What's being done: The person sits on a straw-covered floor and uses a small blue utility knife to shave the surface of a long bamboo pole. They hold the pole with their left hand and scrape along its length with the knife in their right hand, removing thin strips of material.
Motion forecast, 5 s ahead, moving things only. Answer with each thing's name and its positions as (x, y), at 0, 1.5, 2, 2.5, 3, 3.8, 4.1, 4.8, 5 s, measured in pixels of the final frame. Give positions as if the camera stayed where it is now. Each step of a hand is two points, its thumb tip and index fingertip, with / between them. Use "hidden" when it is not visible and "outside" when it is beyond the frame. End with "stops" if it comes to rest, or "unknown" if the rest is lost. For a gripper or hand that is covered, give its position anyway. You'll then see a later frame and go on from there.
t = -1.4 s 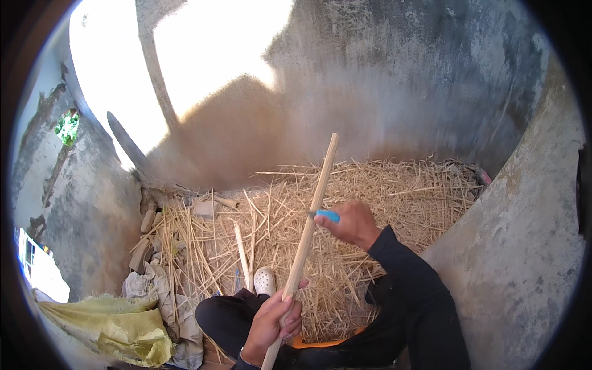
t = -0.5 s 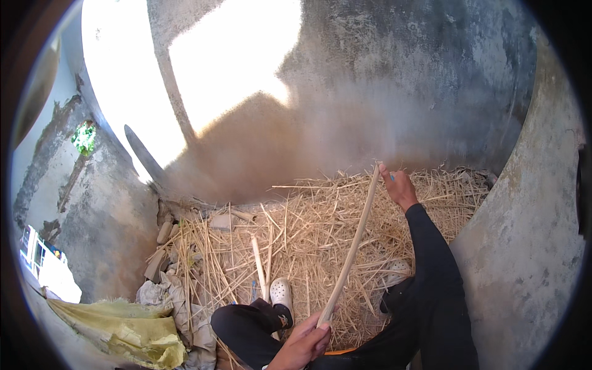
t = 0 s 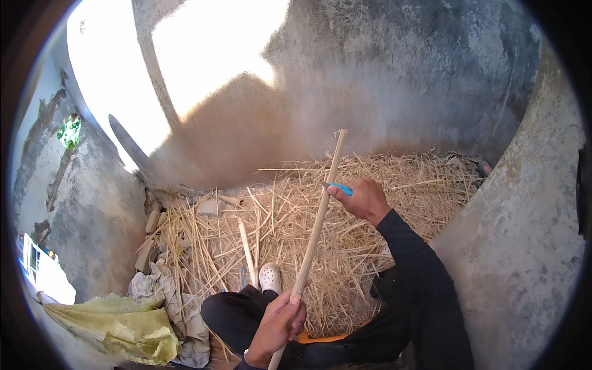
long bamboo strip: (312, 248) (301, 251) (311, 255) (311, 249) (346, 242) (295, 242) (292, 246) (315, 250) (339, 255)
small blue utility knife: (340, 189) (319, 231) (350, 182) (341, 187) (403, 146) (317, 214) (313, 219) (355, 162) (345, 182)
left hand: (294, 299)/(306, 284) (304, 308)/(298, 283) (313, 315)/(306, 288) (314, 315)/(306, 289) (324, 325)/(329, 303) (288, 285)/(301, 270) (286, 290)/(299, 276) (303, 301)/(316, 289) (311, 315)/(326, 303)
right hand: (320, 209)/(341, 215) (307, 236)/(331, 231) (335, 183)/(354, 199) (332, 183)/(354, 195) (401, 139)/(401, 164) (304, 225)/(330, 223) (303, 221)/(324, 222) (341, 158)/(361, 174) (371, 144)/(378, 168)

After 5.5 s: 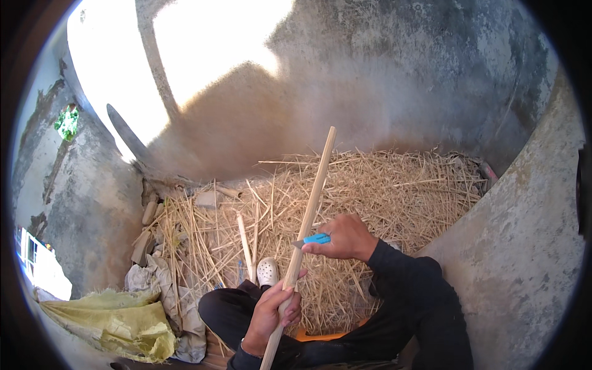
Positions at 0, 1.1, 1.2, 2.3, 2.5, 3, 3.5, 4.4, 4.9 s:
long bamboo strip: (299, 250) (312, 250) (303, 250) (307, 249) (321, 252) (306, 245) (317, 249) (303, 250) (303, 241)
small blue utility knife: (315, 240) (343, 188) (321, 232) (334, 197) (359, 168) (348, 200) (356, 178) (328, 219) (323, 224)
left hand: (287, 286)/(302, 272) (306, 313)/(305, 280) (301, 310)/(300, 277) (304, 312)/(300, 283) (313, 314)/(308, 285) (293, 287)/(308, 272) (299, 291)/(315, 277) (297, 295)/(307, 287) (304, 267)/(310, 260)
right hand: (308, 238)/(333, 233) (331, 192)/(348, 201) (315, 234)/(335, 227) (326, 193)/(345, 202) (346, 164)/(368, 179) (337, 201)/(358, 212) (334, 193)/(356, 202) (319, 223)/(344, 223) (313, 234)/(342, 233)

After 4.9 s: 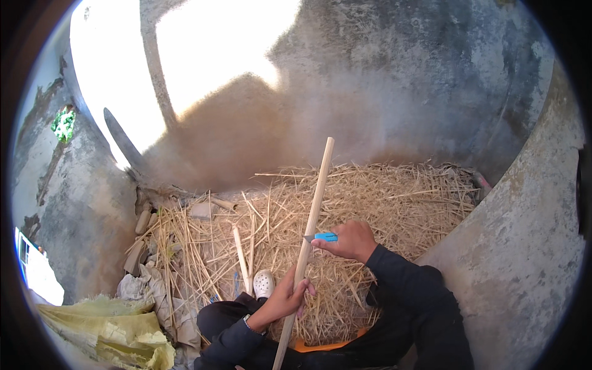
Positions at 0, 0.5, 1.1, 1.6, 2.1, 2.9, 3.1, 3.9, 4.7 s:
long bamboo strip: (304, 253) (299, 274) (306, 264) (319, 262) (339, 266) (311, 239) (308, 245) (308, 266) (308, 258)
small blue utility knife: (325, 237) (322, 244) (331, 238) (350, 205) (386, 176) (340, 217) (339, 217) (331, 243) (326, 246)
left hand: (307, 279)/(311, 272) (311, 283)/(314, 277) (311, 296)/(316, 290) (313, 309)/(322, 302) (327, 318)/(335, 310) (307, 247)/(318, 259) (308, 250)/(318, 263) (306, 262)/(306, 288) (308, 269)/(307, 277)
right hand: (315, 246)/(342, 245) (313, 248)/(339, 251) (322, 231)/(344, 238) (334, 211)/(351, 223) (378, 169)/(393, 188) (329, 220)/(353, 224) (329, 223)/(354, 221) (322, 246)/(342, 243) (319, 246)/(344, 245)

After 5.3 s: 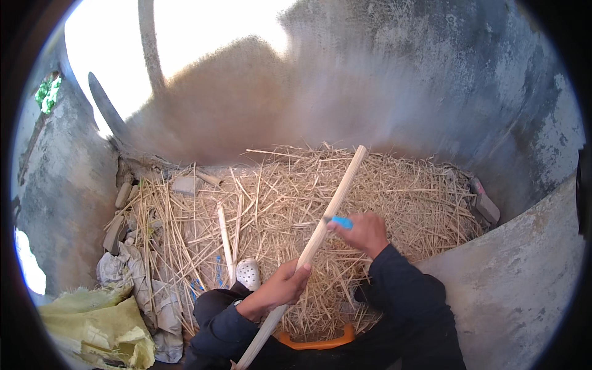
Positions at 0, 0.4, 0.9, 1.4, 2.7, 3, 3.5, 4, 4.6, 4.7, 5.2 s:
long bamboo strip: (306, 257) (308, 252) (309, 256) (309, 261) (310, 262) (317, 265) (335, 273) (307, 254) (313, 264) (308, 261) (299, 267)
small blue utility knife: (340, 222) (335, 228) (340, 232) (354, 211) (356, 202) (378, 185) (419, 182) (366, 214) (362, 207) (336, 241) (330, 246)
left hand: (312, 265)/(307, 280) (313, 261)/(308, 277) (311, 258)/(308, 275) (310, 264)/(307, 280) (312, 274)/(303, 289) (318, 280)/(307, 294) (336, 282)/(325, 295) (313, 260)/(303, 276) (313, 277)/(306, 290) (309, 277)/(303, 288) (301, 279)/(295, 291)
right hand: (336, 222)/(355, 229) (332, 225)/(357, 227) (327, 240)/(353, 239) (334, 223)/(356, 231) (346, 207)/(371, 211) (366, 190)/(387, 197) (410, 170)/(417, 191) (356, 219)/(373, 225) (342, 219)/(362, 225) (329, 241)/(352, 242) (317, 259)/(346, 251)

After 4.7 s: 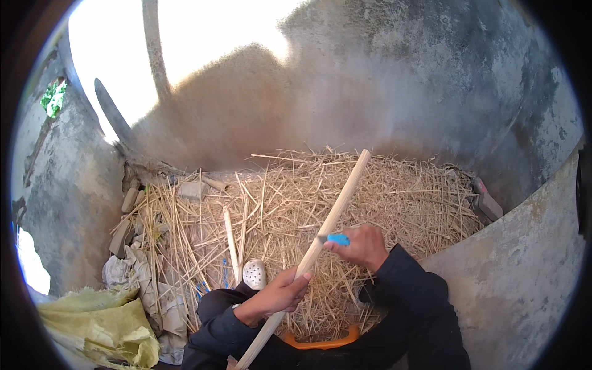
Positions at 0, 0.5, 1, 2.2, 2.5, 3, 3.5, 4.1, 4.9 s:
small blue utility knife: (337, 239) (331, 244) (360, 199) (337, 232) (344, 223) (324, 249) (334, 231) (338, 225) (360, 208)
left hand: (311, 274)/(305, 285) (303, 276)/(297, 288) (315, 271)/(305, 287) (308, 269)/(306, 282) (307, 277)/(302, 291) (300, 275)/(296, 289) (306, 272)/(302, 286) (299, 281)/(294, 295) (300, 273)/(300, 285)
right hand: (330, 239)/(353, 240) (318, 257)/(348, 249) (351, 199)/(374, 207) (327, 235)/(355, 232) (334, 229)/(357, 233) (316, 251)/(344, 246) (328, 233)/(355, 234) (326, 233)/(351, 233) (352, 211)/(372, 223)

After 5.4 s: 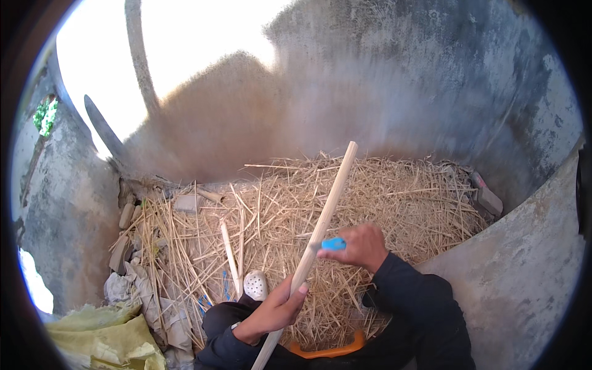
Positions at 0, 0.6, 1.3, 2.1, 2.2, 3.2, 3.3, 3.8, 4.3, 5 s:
long bamboo strip: (308, 257) (311, 265) (351, 283) (306, 264) (306, 265) (303, 266) (306, 265) (302, 266) (302, 272) (304, 267)
small blue utility knife: (331, 244) (350, 220) (341, 230) (330, 242) (338, 226) (333, 232) (343, 221) (322, 255) (346, 214) (327, 244)
left hand: (308, 289)/(309, 295) (310, 298)/(311, 289) (317, 318)/(314, 323) (303, 285)/(306, 297) (304, 286)/(306, 298) (297, 298)/(295, 291) (298, 298)/(296, 291) (294, 300)/(290, 292) stops
right hand: (323, 246)/(351, 241) (334, 230)/(358, 232) (403, 167)/(412, 190) (329, 241)/(348, 238) (331, 235)/(351, 234) (325, 245)/(349, 242) (331, 236)/(354, 236) (317, 256)/(339, 249) (332, 229)/(353, 232) (328, 239)/(348, 237)

